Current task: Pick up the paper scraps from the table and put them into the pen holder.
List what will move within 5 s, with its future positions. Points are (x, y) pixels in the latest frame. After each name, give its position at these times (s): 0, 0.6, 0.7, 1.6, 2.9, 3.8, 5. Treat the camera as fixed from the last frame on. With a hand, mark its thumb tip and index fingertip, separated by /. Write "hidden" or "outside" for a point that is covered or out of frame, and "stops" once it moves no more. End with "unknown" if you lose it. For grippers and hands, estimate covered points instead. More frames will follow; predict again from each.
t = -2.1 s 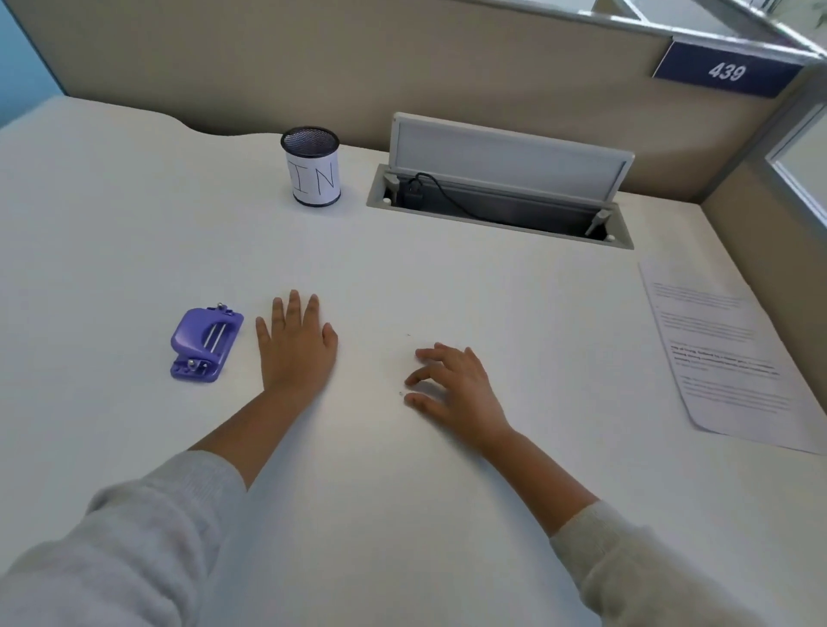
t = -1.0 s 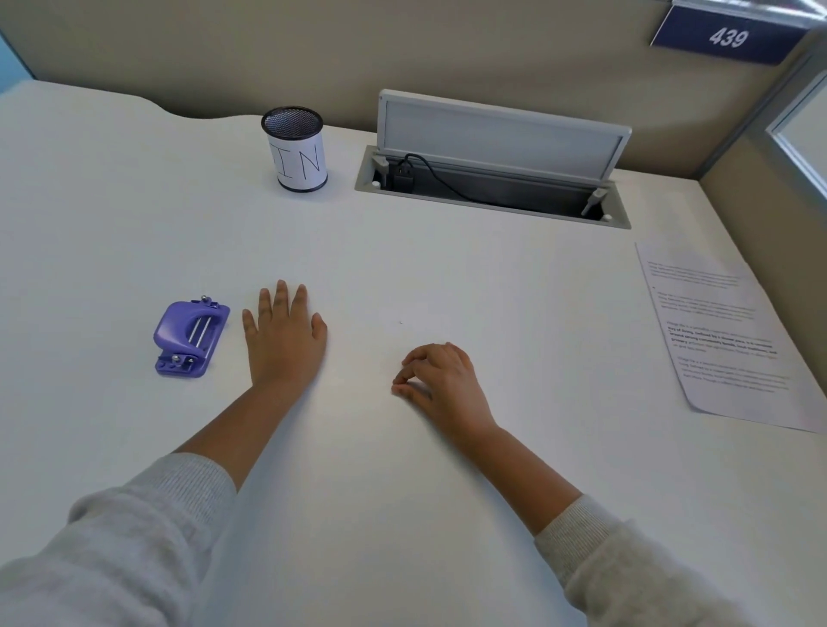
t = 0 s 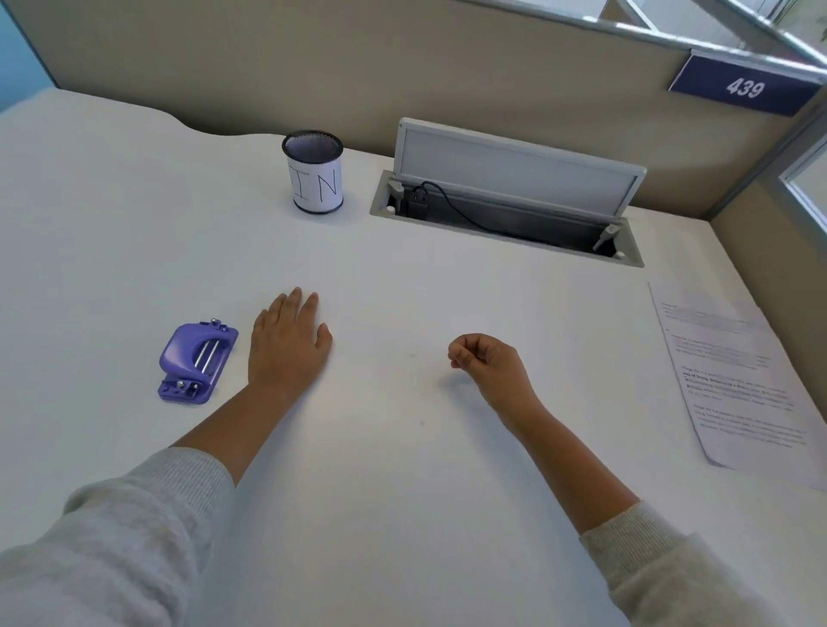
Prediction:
small white paper scrap: (451, 353) (308, 121) (304, 124) hidden hidden hidden hidden
small white paper scrap: (421, 423) (421, 423) (421, 423) (421, 423) (421, 423) (421, 396) (423, 385)
right hand: (450, 349)/(447, 354) (313, 119)/(317, 139) (312, 124)/(319, 130) (379, 280)/(367, 274) (429, 421)/(425, 425) (424, 387)/(421, 385) (436, 371)/(435, 384)

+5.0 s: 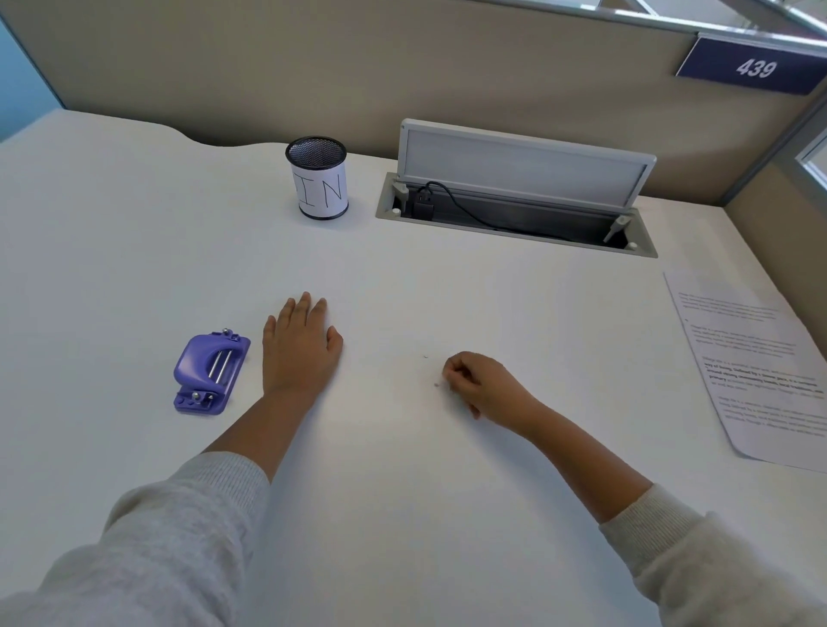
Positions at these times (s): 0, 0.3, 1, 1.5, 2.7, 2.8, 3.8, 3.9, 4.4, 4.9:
small white paper scrap: (437, 385) (441, 382) (439, 379) (435, 385) (454, 339) (443, 309) (321, 144) (322, 143) hidden hidden
left hand: (325, 330)/(316, 301) (325, 331)/(316, 302) (325, 331)/(316, 304) (324, 329)/(315, 303) (326, 330)/(316, 301) (326, 330)/(316, 302) (325, 336)/(321, 320) (325, 335)/(321, 319) (324, 332)/(318, 317) (324, 330)/(315, 304)
right hand: (450, 371)/(449, 385) (447, 378)/(445, 386) (445, 375)/(442, 382) (440, 382)/(440, 388) (453, 339)/(460, 345) (443, 310)/(449, 312) (329, 144)/(340, 142) (327, 141)/(339, 157) (413, 327)/(411, 325) (433, 358)/(428, 357)

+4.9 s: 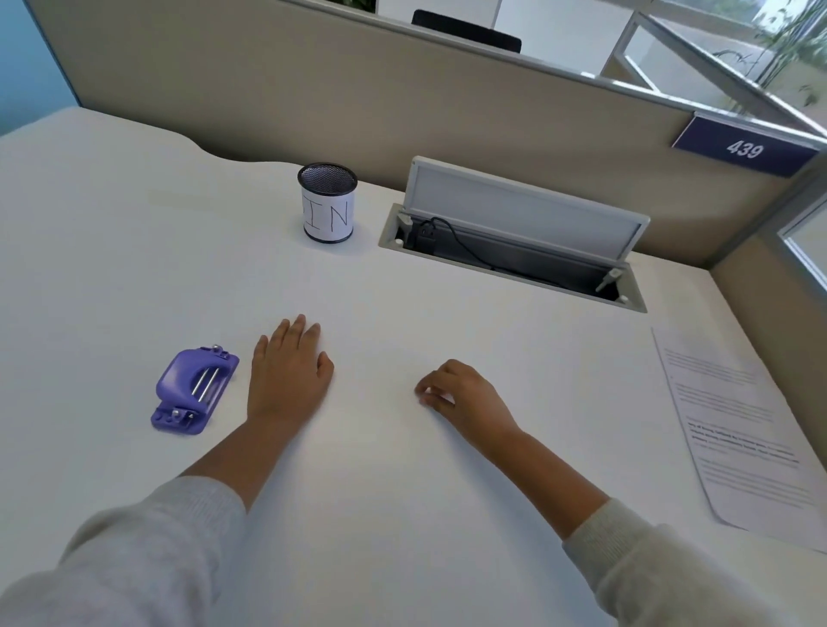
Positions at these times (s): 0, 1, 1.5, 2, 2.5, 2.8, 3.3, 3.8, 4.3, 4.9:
right hand: (424, 394)/(418, 393) (423, 387)/(420, 390) (431, 387)/(436, 396) (423, 395)/(423, 400) (425, 398)/(426, 400) (426, 397)/(427, 399) (438, 396)/(426, 390) (423, 392)/(416, 391) (429, 392)/(424, 394) (426, 386)/(426, 392)

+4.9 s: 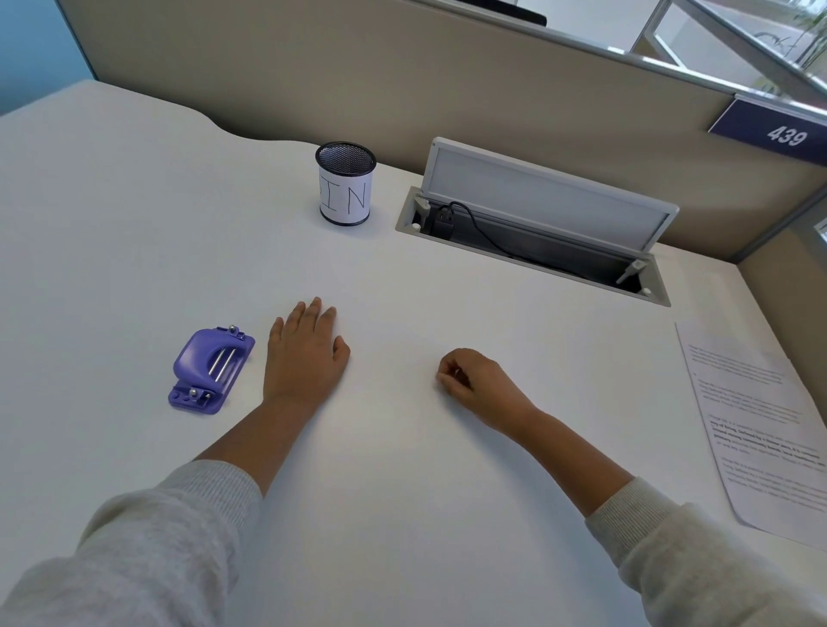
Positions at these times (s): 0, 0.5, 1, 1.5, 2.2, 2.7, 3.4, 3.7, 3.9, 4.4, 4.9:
small white paper scrap: (438, 375) (444, 392) (444, 392) (438, 395) (438, 387) (457, 357) (348, 128) (347, 142) (349, 151) (352, 152) hidden
left hand: (333, 339)/(327, 310) (334, 338)/(327, 308) (333, 339)/(327, 309) (333, 339)/(326, 309) (333, 339)/(326, 310) (333, 341)/(327, 311) (331, 343)/(326, 327) stops
right hand: (442, 375)/(443, 381) (452, 367)/(450, 355) (450, 396)/(446, 390) (444, 386)/(441, 387) (446, 382)/(444, 386) (457, 356)/(460, 370) (356, 128)/(363, 140) (357, 142)/(370, 143) (358, 150)/(374, 152) (364, 154)/(369, 164) (393, 202)/(383, 213)

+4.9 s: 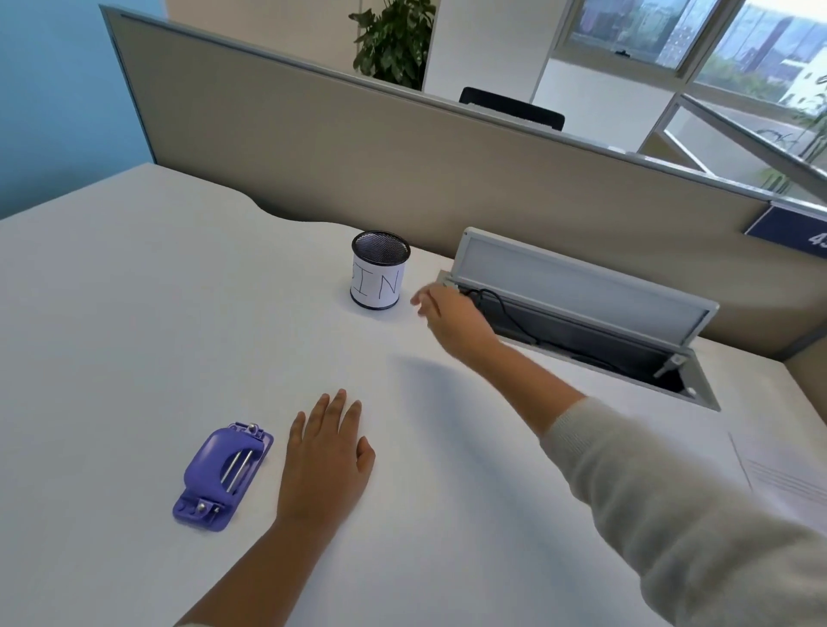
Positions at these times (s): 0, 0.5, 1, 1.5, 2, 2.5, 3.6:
small white paper scrap: hidden (479, 510) (479, 510) (469, 498) (476, 488) (431, 292) hidden
right hand: (427, 295)/(415, 303) (487, 498)/(477, 491) (477, 496)/(472, 493) (484, 493)/(481, 492) (477, 490)/(480, 501) (433, 296)/(440, 302) (482, 223)/(489, 210)

